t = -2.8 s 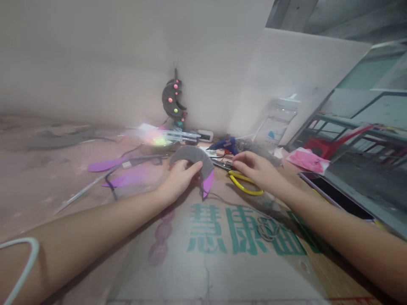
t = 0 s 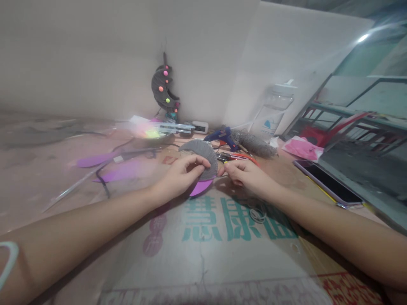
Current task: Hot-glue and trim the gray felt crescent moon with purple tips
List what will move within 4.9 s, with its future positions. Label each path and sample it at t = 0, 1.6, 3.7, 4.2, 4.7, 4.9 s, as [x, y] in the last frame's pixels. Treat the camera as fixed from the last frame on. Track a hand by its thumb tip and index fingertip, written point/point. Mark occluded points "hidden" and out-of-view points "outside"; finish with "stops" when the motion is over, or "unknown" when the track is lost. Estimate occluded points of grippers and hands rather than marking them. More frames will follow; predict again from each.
left hand: [206, 167]/[209, 168] [209, 179]/[210, 166] [204, 181]/[206, 166] [204, 181]/[206, 166] [210, 182]/[208, 166] [214, 184]/[210, 166]
right hand: [223, 163]/[219, 177] [222, 164]/[225, 172] unknown

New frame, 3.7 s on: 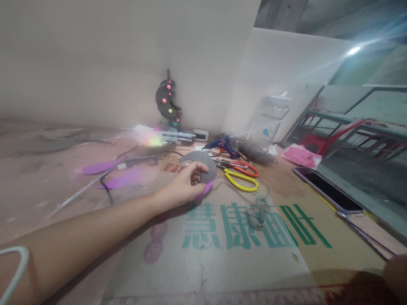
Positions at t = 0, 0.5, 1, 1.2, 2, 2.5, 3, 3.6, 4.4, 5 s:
gray crescent moon with purple tip: [203, 159] [202, 160] [202, 160] [205, 159] [212, 157] [209, 157] [203, 160] [200, 158] [201, 159] [202, 161]
loose gray yarn strand: [258, 215] [258, 215] [258, 215] [257, 220] [256, 222] [255, 223] [255, 224] [255, 223] [256, 223] [257, 227]
left hand: [204, 188]/[206, 174] [204, 188]/[206, 173] [210, 189]/[208, 173] [214, 191]/[210, 173] [207, 173]/[204, 175] [205, 177]/[207, 176] [207, 170]/[202, 183] [206, 171]/[195, 183] [207, 172]/[197, 184] [211, 173]/[201, 187]

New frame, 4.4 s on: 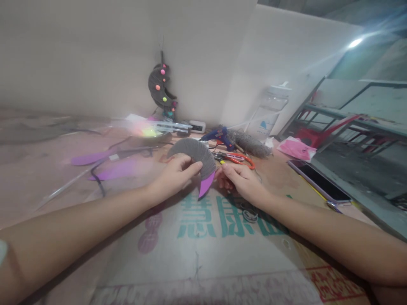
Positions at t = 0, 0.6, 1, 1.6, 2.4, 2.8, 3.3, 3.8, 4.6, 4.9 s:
gray crescent moon with purple tip: [197, 150] [198, 152] [196, 150] [198, 151] [190, 145] stops
left hand: [203, 163]/[193, 175] [206, 164]/[197, 178] [205, 162]/[196, 175] [206, 164]/[197, 177] [195, 154]/[192, 167] [198, 156]/[193, 169] stops
right hand: [219, 166]/[217, 182] [209, 176]/[215, 182] [208, 175]/[213, 186] [206, 179]/[215, 188] [212, 175]/[207, 172] [212, 176]/[208, 172] [216, 179]/[217, 173] [218, 178]/[220, 176] [213, 176]/[215, 172] [217, 177]/[220, 175]

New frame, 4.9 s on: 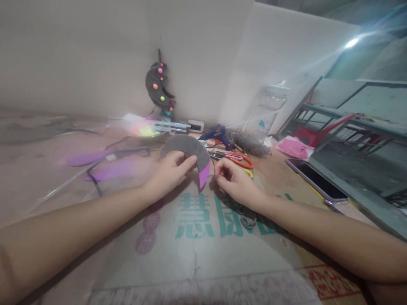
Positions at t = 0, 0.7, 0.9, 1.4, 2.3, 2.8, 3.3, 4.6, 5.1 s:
left hand: [197, 157]/[191, 170] [197, 157]/[192, 170] [196, 156]/[191, 169] [198, 158]/[192, 170] [203, 163]/[194, 176] [203, 165]/[194, 179] [201, 162]/[193, 175] [198, 157]/[190, 174] [199, 158]/[190, 174]
right hand: [215, 177]/[218, 175] [213, 175]/[214, 175] [212, 175]/[210, 176] [211, 172]/[209, 178] [212, 170]/[218, 180] [213, 169]/[220, 180] [208, 175]/[210, 181] [215, 176]/[209, 170] [216, 176]/[210, 172]

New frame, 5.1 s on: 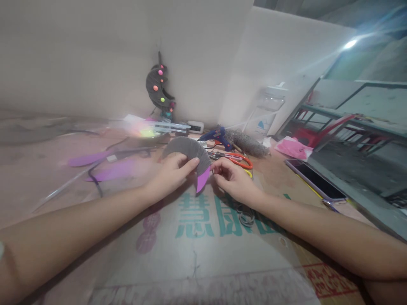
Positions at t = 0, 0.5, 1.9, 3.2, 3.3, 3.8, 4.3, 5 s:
left hand: [199, 158]/[190, 174] [199, 158]/[190, 175] [205, 166]/[195, 181] [206, 166]/[196, 180] [206, 166]/[196, 180] stops
right hand: [216, 177]/[210, 172] [211, 172]/[211, 181] [212, 168]/[218, 180] [207, 176]/[214, 185] [207, 176]/[215, 185] [206, 177]/[212, 183] [207, 178]/[214, 185] [211, 168]/[217, 181]

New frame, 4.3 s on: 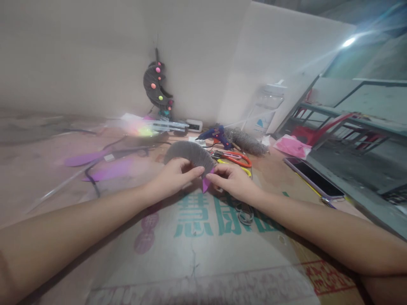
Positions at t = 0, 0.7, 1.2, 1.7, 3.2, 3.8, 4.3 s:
right hand: [205, 176]/[213, 184] [209, 167]/[216, 179] [211, 164]/[218, 180] [215, 160]/[218, 181] [213, 163]/[217, 179] [213, 162]/[218, 180] [213, 164]/[216, 177]

